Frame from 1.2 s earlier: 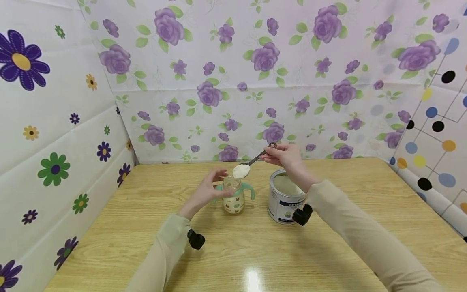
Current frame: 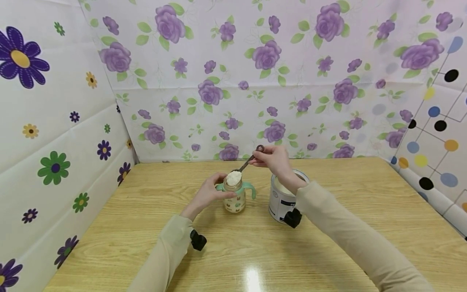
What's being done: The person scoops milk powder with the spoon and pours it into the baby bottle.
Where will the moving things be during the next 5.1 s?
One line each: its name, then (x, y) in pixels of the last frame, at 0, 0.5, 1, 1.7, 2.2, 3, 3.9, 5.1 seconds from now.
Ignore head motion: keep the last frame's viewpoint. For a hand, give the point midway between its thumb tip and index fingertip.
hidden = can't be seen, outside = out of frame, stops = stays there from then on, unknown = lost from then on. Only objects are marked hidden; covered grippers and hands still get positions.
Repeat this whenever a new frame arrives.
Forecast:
brown spoon: (245, 165) (242, 167) (242, 170) (244, 173) (244, 170) (257, 158) (297, 153) (304, 167)
left hand: (231, 184) (231, 184) (232, 184) (232, 184) (232, 184) (231, 183) (248, 171) (277, 183)
right hand: (250, 153) (246, 156) (244, 160) (248, 165) (250, 162) (267, 149) (304, 143) (306, 158)

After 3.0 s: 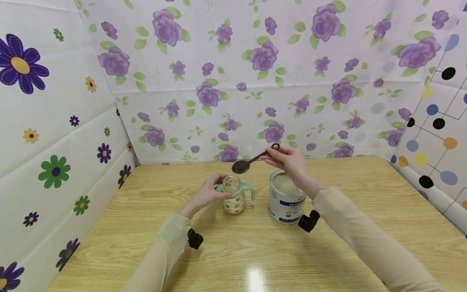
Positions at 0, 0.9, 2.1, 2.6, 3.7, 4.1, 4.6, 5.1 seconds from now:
brown spoon: (255, 159) (295, 153) (302, 167) (301, 169) (298, 175) (295, 180) stops
left hand: (230, 184) (247, 172) (276, 183) (280, 185) stops
right hand: (265, 150) (302, 143) (304, 158) (301, 161) (297, 168) (295, 174) stops

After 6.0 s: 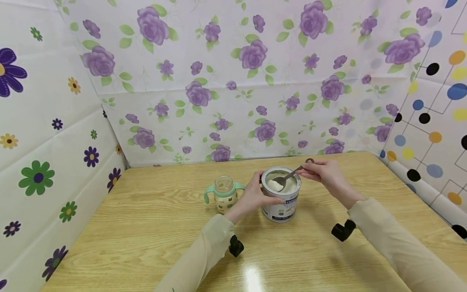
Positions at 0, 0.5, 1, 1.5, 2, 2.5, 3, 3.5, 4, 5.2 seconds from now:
brown spoon: (290, 175) (292, 173) (292, 174) (292, 173) (293, 170) (288, 164) (276, 160) (261, 159) (248, 160) (240, 165)
left hand: (273, 185) (273, 184) (273, 184) (273, 184) (267, 179) (259, 173) (230, 165) (216, 175) (216, 180) (223, 186)
right hand: (297, 165) (302, 164) (301, 165) (301, 164) (302, 161) (297, 155) (285, 150) (269, 149) (257, 150) (245, 154)

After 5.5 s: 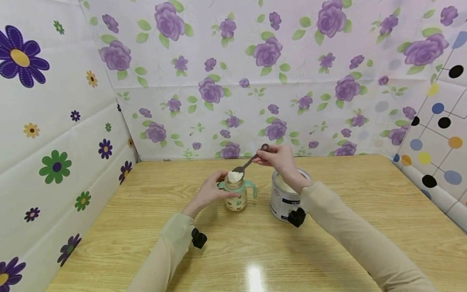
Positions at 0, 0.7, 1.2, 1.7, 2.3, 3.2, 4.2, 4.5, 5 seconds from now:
brown spoon: (249, 162) (245, 164) (244, 167) (245, 167) (244, 174) (251, 163) (290, 154) (302, 160) (305, 171)
right hand: (254, 152) (249, 153) (246, 156) (248, 158) (252, 164) (259, 155) (299, 145) (309, 149) (309, 161)

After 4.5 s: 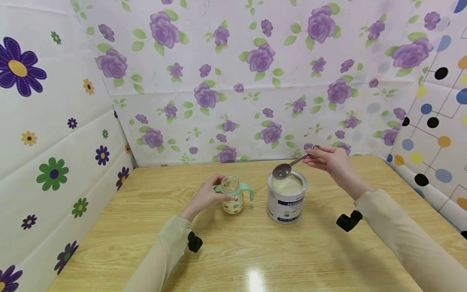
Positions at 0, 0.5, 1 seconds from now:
brown spoon: (296, 161) (299, 173) (298, 177)
right hand: (303, 151) (303, 162) (301, 167)

